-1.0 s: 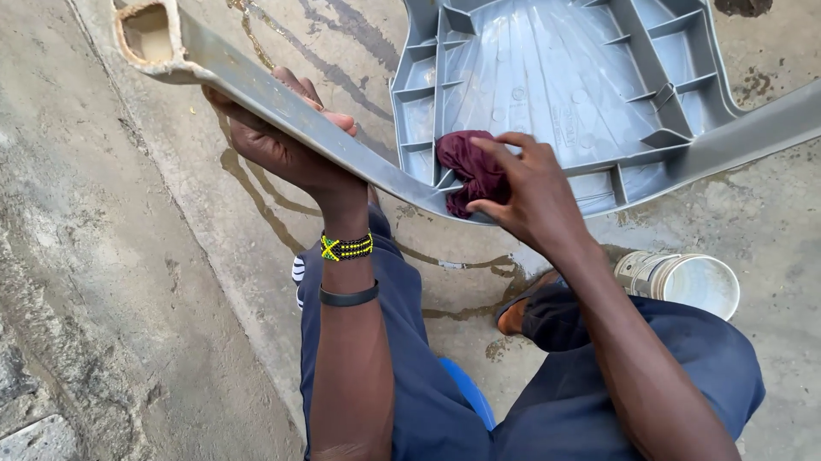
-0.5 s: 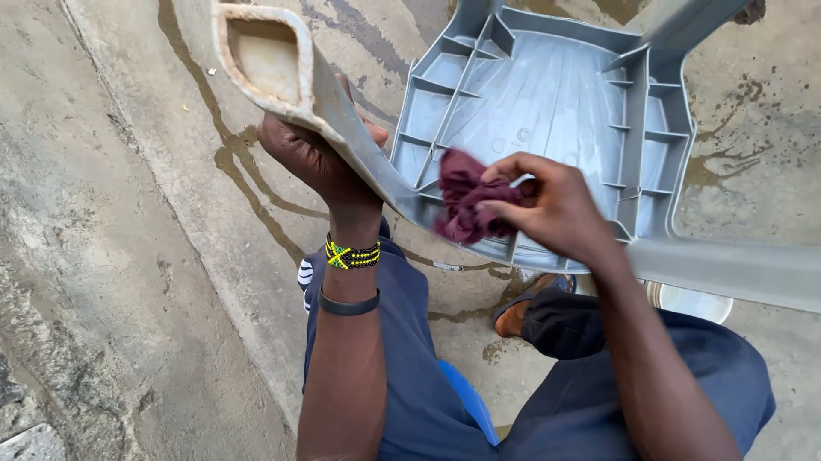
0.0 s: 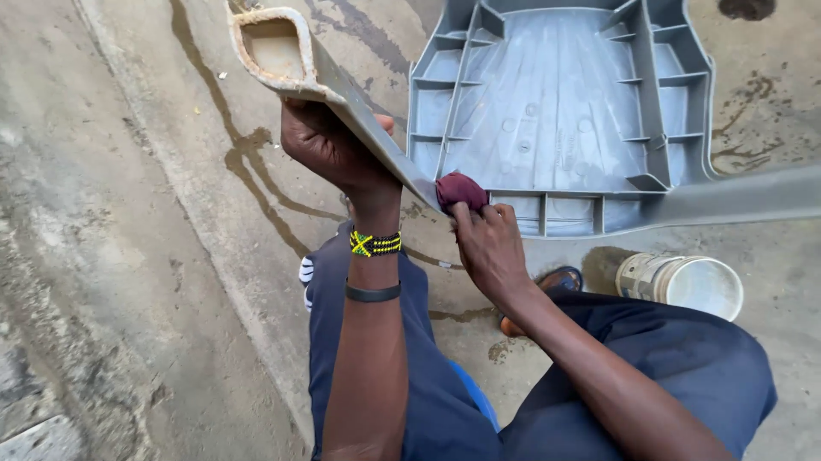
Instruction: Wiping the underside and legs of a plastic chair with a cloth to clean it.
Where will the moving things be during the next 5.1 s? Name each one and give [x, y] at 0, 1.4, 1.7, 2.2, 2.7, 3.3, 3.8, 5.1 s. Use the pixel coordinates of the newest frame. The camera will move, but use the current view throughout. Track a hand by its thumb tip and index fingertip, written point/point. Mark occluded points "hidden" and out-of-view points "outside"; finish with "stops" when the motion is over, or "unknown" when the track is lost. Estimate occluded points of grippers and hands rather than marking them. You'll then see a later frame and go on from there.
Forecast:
grey plastic chair: [552, 109] [593, 133] [581, 122] [589, 140] [570, 117] [570, 145] [566, 141] [582, 126]
maroon cloth: [460, 193] [470, 221] [495, 215] [500, 196] [482, 183] [485, 196] [478, 193] [484, 185]
left hand: [357, 107]/[351, 120] [348, 99]/[381, 114] [334, 85]/[390, 124] [395, 47]/[407, 113] [343, 49]/[385, 110] [379, 53]/[393, 106] [353, 45]/[406, 93] [354, 48]/[390, 107]
right hand: [457, 217]/[459, 220] [494, 262]/[466, 241] [503, 238]/[534, 217] [520, 252]/[517, 219] [524, 258]/[481, 224] [458, 285]/[486, 240] [456, 267]/[476, 245] [494, 246]/[473, 242]

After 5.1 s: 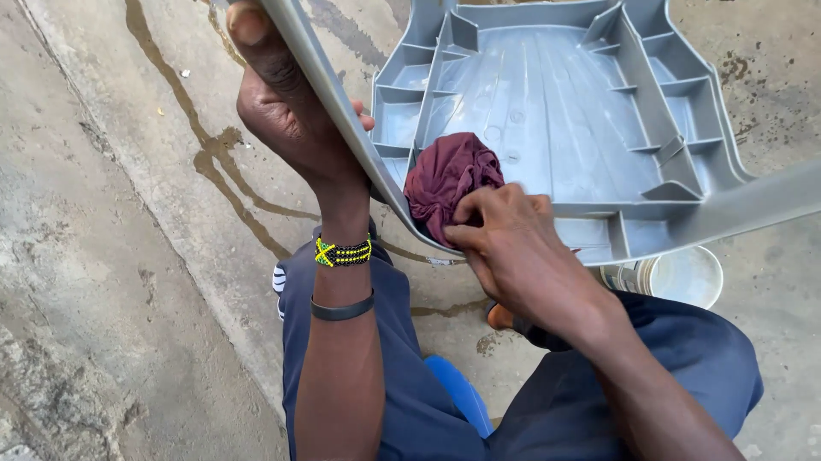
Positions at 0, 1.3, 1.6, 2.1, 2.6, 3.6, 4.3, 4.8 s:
grey plastic chair: [539, 122] [512, 153] [524, 127] [539, 134] [542, 111] [555, 129] [538, 147] [548, 137]
maroon cloth: [452, 183] [437, 180] [449, 178] [452, 173] [461, 164] [456, 166] [455, 169] [494, 175]
left hand: [256, 43]/[329, 107] [247, 32]/[333, 95] [250, 32]/[318, 92] [265, 23]/[327, 98] [234, 34]/[323, 107] [292, 35]/[341, 100] [310, 32]/[347, 90] [346, 36]/[381, 77]
right hand: [464, 247]/[443, 244] [415, 265]/[402, 220] [444, 264]/[464, 241] [460, 235]/[431, 225] [483, 238]/[473, 246] [485, 225]/[467, 199] [456, 227]/[449, 201] [510, 202]/[530, 157]

